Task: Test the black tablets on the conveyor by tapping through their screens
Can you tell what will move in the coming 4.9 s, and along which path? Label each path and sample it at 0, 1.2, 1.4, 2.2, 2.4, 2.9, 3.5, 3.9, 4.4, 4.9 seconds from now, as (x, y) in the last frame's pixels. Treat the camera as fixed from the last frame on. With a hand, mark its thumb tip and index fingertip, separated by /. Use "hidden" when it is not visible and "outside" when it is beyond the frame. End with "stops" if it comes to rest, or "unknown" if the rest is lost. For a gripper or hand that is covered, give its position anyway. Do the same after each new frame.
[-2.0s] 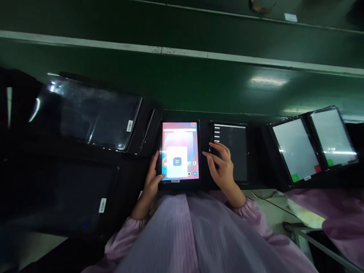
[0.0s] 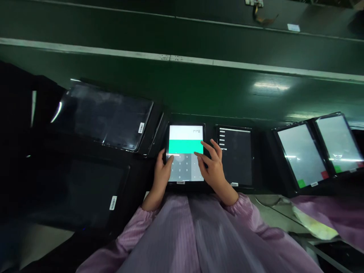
black tablet: (186, 153) (186, 155) (186, 155) (188, 164) (189, 164) (185, 161) stops
left hand: (170, 155)/(166, 149) (168, 155)/(167, 150) (165, 153)/(168, 149) (173, 146)/(167, 151) (172, 149)/(168, 155) (167, 155)/(167, 149) (168, 156)/(166, 147) (171, 144)/(166, 134) (170, 143)/(166, 133) (170, 139)/(167, 129)
right hand: (199, 157)/(191, 153) (237, 147)/(231, 142) (242, 148)/(234, 144) (272, 163)/(261, 156) (268, 162)/(258, 155) (255, 164)/(258, 156) (246, 166)/(237, 164) (236, 150)/(232, 144) (241, 153)/(233, 153) (239, 148)/(231, 141)

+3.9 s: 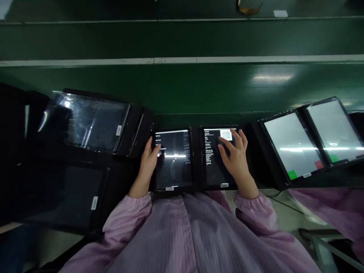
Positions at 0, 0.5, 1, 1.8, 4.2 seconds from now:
black tablet: (61, 196) (61, 196) (61, 196) (61, 196) (170, 177)
black tablet: (85, 123) (85, 123) (85, 123) (85, 123) (237, 177)
left hand: (157, 144)/(152, 135) (156, 143)/(153, 133) (156, 138)/(154, 129) (155, 140)/(155, 133) (132, 207)/(121, 184)
right hand: (220, 145)/(216, 139) (224, 147)/(218, 148) (222, 142)/(216, 136) (228, 152)/(220, 146) (260, 186)/(261, 176)

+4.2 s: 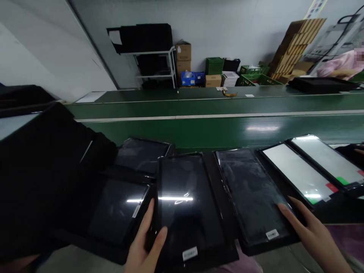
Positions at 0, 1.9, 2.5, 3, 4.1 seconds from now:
black tablet: (187, 203) (189, 186) (189, 179) stops
black tablet: (253, 196) (240, 182) (236, 169) stops
left hand: (156, 223)/(145, 202) (165, 195)/(168, 188) (183, 202)/(168, 184) (181, 181)/(166, 173) (180, 184)/(162, 172)
right hand: (276, 200)/(276, 197) (264, 186)/(257, 181) (259, 187)/(251, 183) (254, 187)/(245, 183) (250, 183)/(240, 180)

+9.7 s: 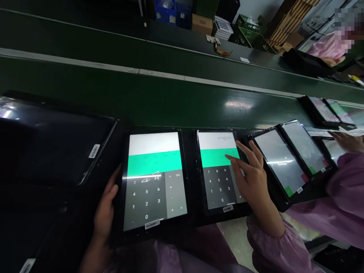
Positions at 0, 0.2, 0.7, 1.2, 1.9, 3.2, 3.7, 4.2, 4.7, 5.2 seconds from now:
black tablet: (154, 180) (157, 178) (157, 178) (155, 177) (156, 179) (160, 185) stops
left hand: (120, 176)/(124, 164) (120, 173)/(125, 161) (129, 168)/(125, 149) (132, 175)/(124, 148) (128, 173)/(123, 150) (135, 153)/(138, 150) (130, 157)/(134, 148) (135, 161)/(129, 139) (134, 147)/(138, 137) (138, 149)/(139, 138)
right hand: (232, 161)/(221, 156) (197, 167)/(185, 159) (171, 167)/(161, 160) (146, 190)/(138, 184) (169, 166)/(160, 159) (248, 170)/(235, 160) (220, 193)/(207, 188) (243, 178)/(230, 176) (220, 152)/(216, 144) (236, 161)/(228, 152)

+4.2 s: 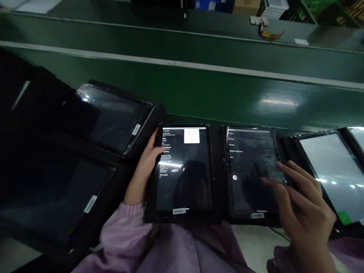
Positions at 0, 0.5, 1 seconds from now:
left hand: (165, 145)/(162, 126) (167, 133)/(170, 125) (169, 135)/(170, 126)
right hand: (278, 185)/(260, 179) (251, 151)/(247, 142) (272, 164)/(261, 153)

